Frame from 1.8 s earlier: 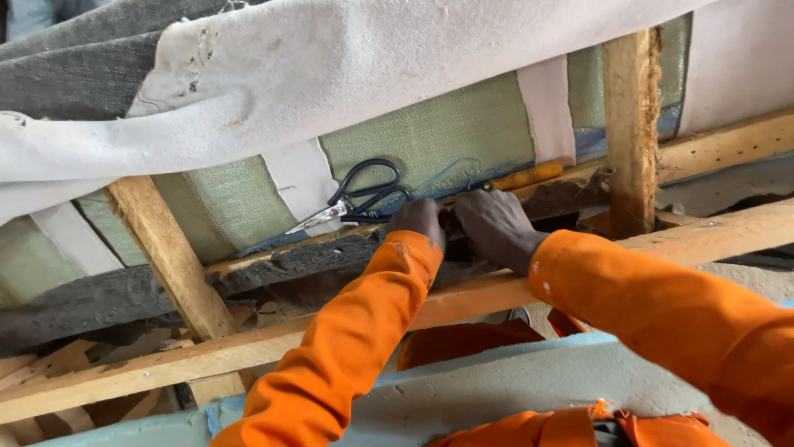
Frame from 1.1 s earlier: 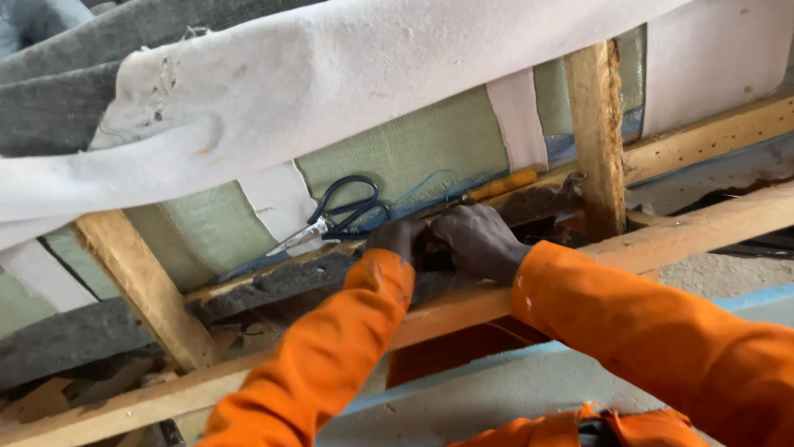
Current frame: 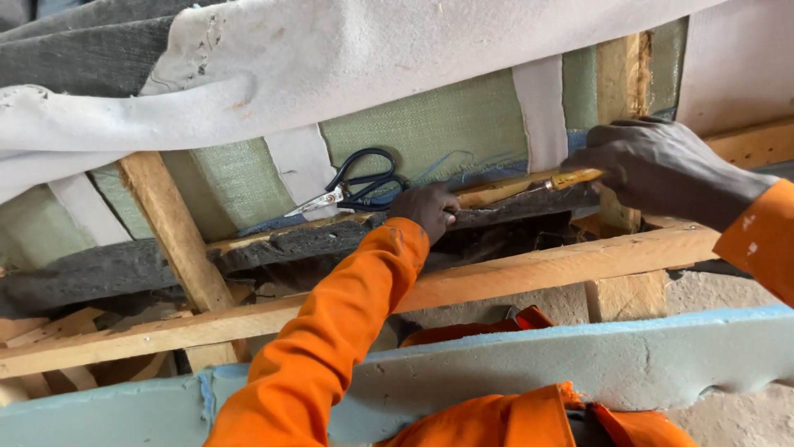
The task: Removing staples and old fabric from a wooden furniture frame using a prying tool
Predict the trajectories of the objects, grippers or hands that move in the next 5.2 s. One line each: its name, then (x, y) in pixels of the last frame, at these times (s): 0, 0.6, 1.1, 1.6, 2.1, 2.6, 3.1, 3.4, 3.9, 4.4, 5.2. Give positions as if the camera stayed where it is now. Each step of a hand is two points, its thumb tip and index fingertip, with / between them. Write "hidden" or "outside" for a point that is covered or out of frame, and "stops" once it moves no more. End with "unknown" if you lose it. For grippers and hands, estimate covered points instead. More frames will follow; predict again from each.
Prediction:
prying tool with yellow wooden handle: (564, 181) (535, 164) (536, 179) (524, 162) (512, 153) (532, 182) (509, 156) (538, 212) (532, 190) (531, 177) (530, 196)
dark grey upholstery fabric strip: (478, 217) (472, 217) (468, 214) (462, 220) (467, 217) (465, 217) (470, 216) (469, 231) (469, 222) (465, 221) (461, 227)
left hand: (450, 218)/(451, 219) (452, 213)/(450, 213) (450, 209)/(449, 214) (432, 233)/(432, 213) (436, 213)/(436, 212) (439, 213)/(439, 216) (441, 212)/(440, 214) (442, 213)/(436, 214) (434, 220)/(439, 223) (439, 210)/(442, 212) (442, 216)/(443, 214)
right hand: (589, 178)/(557, 166) (573, 150)/(529, 142) (547, 177)/(538, 165) (538, 153)/(519, 146) (516, 147)/(508, 141) (548, 184)/(533, 169) (533, 147)/(507, 145) (551, 200)/(527, 196) (552, 180)/(526, 169) (525, 169)/(544, 173) (532, 205)/(536, 191)

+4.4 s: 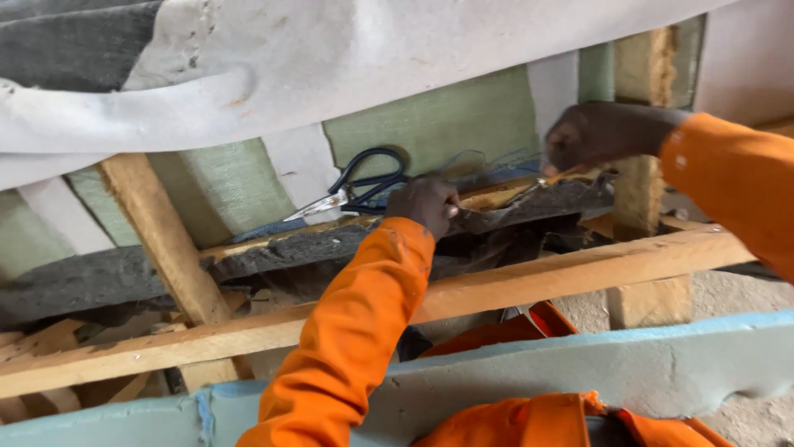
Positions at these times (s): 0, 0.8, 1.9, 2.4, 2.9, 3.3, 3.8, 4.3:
prying tool with yellow wooden handle: (548, 176) (550, 197) hidden (540, 219) (533, 232) (512, 202) (528, 210) (500, 168)
dark grey upholstery fabric strip: (478, 222) (473, 228) (454, 249) (472, 241) (468, 243) (467, 236) (465, 238) (465, 219)
left hand: (450, 211)/(453, 212) (453, 217)/(454, 215) (450, 221)/(444, 233) (443, 212)/(451, 210) (443, 208)/(446, 209) (460, 215)/(445, 219) (447, 227)/(441, 218) (439, 209)/(441, 205)
right hand: (544, 168)/(563, 172) (554, 206)/(556, 191) (491, 234)/(495, 223) (538, 228)/(557, 231) (523, 241)/(537, 238) (510, 225)/(530, 216) (536, 223)/(527, 211) (486, 93)/(502, 103)

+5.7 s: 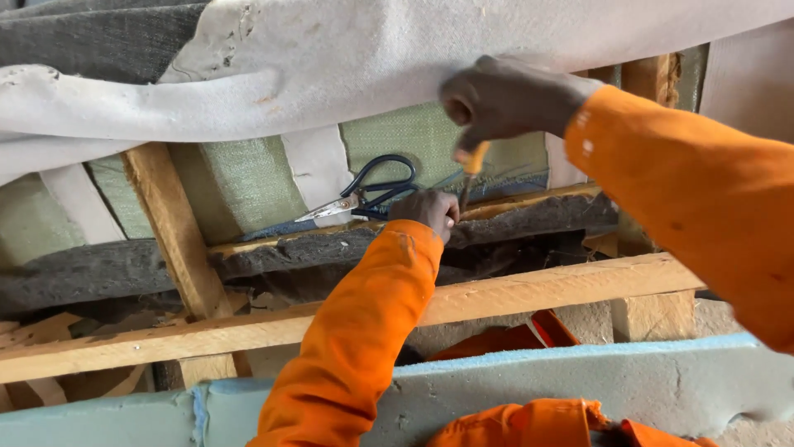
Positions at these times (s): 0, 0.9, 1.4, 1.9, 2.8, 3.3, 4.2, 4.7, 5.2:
prying tool with yellow wooden handle: (474, 161) (424, 191) (444, 186) (467, 178) (486, 211) (505, 267) hidden hidden (549, 204)
dark grey upholstery fabric strip: (481, 231) (468, 235) (308, 249) (459, 237) (447, 249) (467, 258) (462, 253) (353, 244) (484, 240)
left hand: (447, 226)/(454, 226) (447, 236)/(449, 235) (350, 289)/(343, 297) (433, 257)/(437, 233) (421, 259)/(428, 230) (442, 266)/(453, 254) (442, 252)/(445, 242) (442, 257)/(443, 235) (462, 260)/(453, 236)
right hand: (455, 156)/(467, 134) (382, 164)/(364, 143) (334, 237)/(320, 238) (446, 169)/(430, 147) (490, 215)/(485, 195) (537, 305)/(522, 299) (346, 179)/(351, 190) (457, 245)/(457, 263) (580, 184)/(568, 193)

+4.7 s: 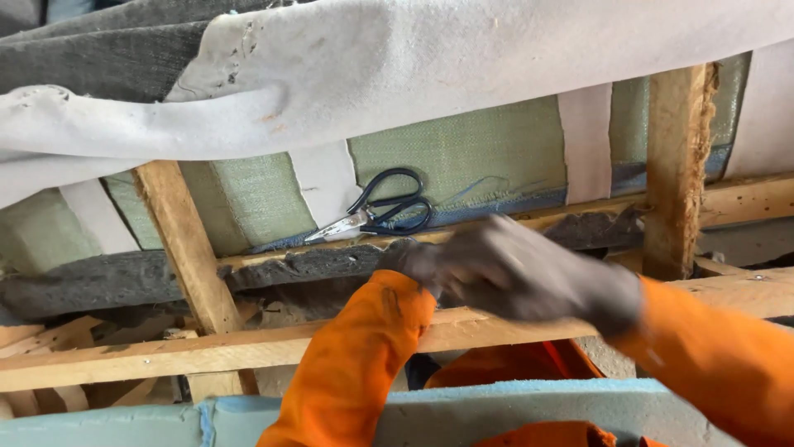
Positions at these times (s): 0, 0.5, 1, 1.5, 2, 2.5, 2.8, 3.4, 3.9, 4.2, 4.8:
prying tool with yellow wooden handle: hidden (566, 234) (596, 198) (590, 154) (565, 191) (586, 267) (612, 281) (669, 250) (644, 266) (622, 257) (583, 246)
dark grey upholstery fabric strip: (360, 261) (497, 259) (499, 256) (507, 253) (505, 256) (506, 277) (488, 291) (492, 276) (516, 283) (511, 282) (520, 269)
left hand: (452, 276)/(454, 251) (474, 278)/(465, 251) (460, 270)/(467, 264) (471, 259)/(467, 269) (470, 255)/(466, 266) (477, 262)/(478, 264) (467, 284)/(474, 263) (480, 264)/(475, 258) (498, 267)/(490, 259) (488, 263)/(487, 258) (490, 265)/(493, 255)
right hand: (463, 280)/(464, 298) (602, 214)/(587, 223) (649, 153)/(639, 167) (637, 103)/(634, 120) (595, 145)/(580, 156) (618, 276)/(596, 291) (624, 284)/(609, 273) (670, 268)/(659, 251) (661, 244)/(662, 244) (656, 231)/(665, 219) (608, 218)/(604, 208)

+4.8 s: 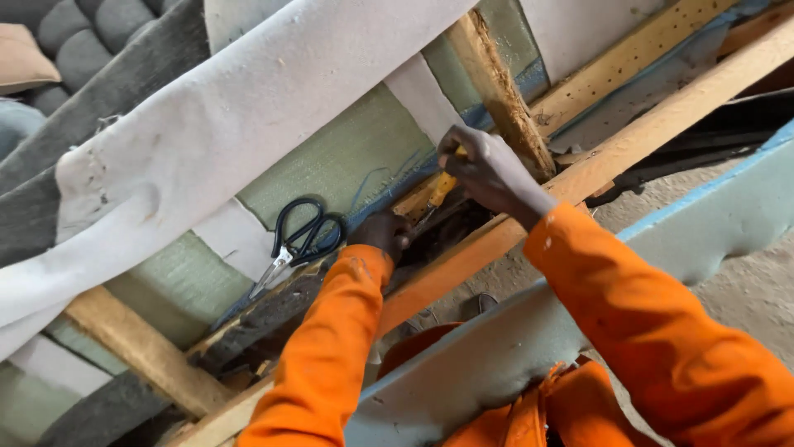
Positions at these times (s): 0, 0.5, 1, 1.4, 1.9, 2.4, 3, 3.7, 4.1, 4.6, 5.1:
prying tool with yellow wooden handle: (440, 191) (414, 219) (426, 204) (436, 192) (436, 195) (455, 156) (443, 174) (404, 174) (328, 197) (358, 171) (447, 129)
dark grey upholstery fabric strip: (428, 230) (409, 252) (428, 219) (428, 231) (420, 228) (414, 232) (405, 238) (393, 227) (387, 237) (390, 234) (411, 221)
left hand: (406, 237)/(408, 228) (390, 250)/(385, 242) (388, 241)/(385, 246) (402, 243)/(396, 243) (406, 226)/(392, 222) (392, 261)/(381, 262) (381, 255)/(385, 251) (372, 232)/(371, 233) (370, 242)/(367, 244) (369, 242)/(371, 237) (393, 236)/(389, 233)
right hand: (444, 162)/(443, 155) (414, 227)/(408, 222) (354, 294)/(358, 272) (430, 146)/(437, 149) (440, 154)/(447, 149) (480, 91)/(483, 105) (454, 132)/(448, 141) (391, 155)/(407, 146) (284, 161)/(276, 173) (303, 116)/(310, 121) (451, 120)/(460, 111)

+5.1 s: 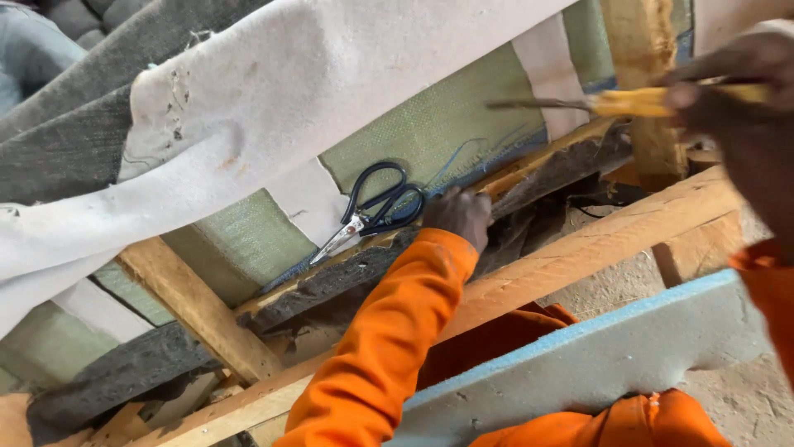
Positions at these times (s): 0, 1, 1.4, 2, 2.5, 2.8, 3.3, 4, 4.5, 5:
prying tool with yellow wooden handle: (618, 103) (494, 167) (494, 167) (494, 167) (494, 167) (494, 167) (494, 167) (494, 167) (494, 167) (480, 180)
dark grey upholstery fabric strip: (509, 205) (483, 235) (486, 233) (479, 235) (476, 233) (449, 235) (460, 242) (470, 242) (468, 246) (456, 232)
left hand: (486, 219)/(479, 214) (466, 219)/(461, 221) (463, 226)/(457, 223) (463, 233)/(472, 213) (461, 244)/(458, 218) (422, 244)/(427, 215) (434, 231)/(439, 215) (444, 224)/(454, 210) (444, 227)/(446, 212) (423, 228)/(425, 219)
right hand: (656, 93)/(661, 83) (495, 214)/(498, 211) (496, 209)/(490, 208) (485, 205)/(480, 211) (483, 210)/(483, 216) (480, 226)/(467, 213) (468, 223)/(467, 216) (475, 224)/(481, 218) (476, 232)/(481, 225) (502, 188)/(481, 177)

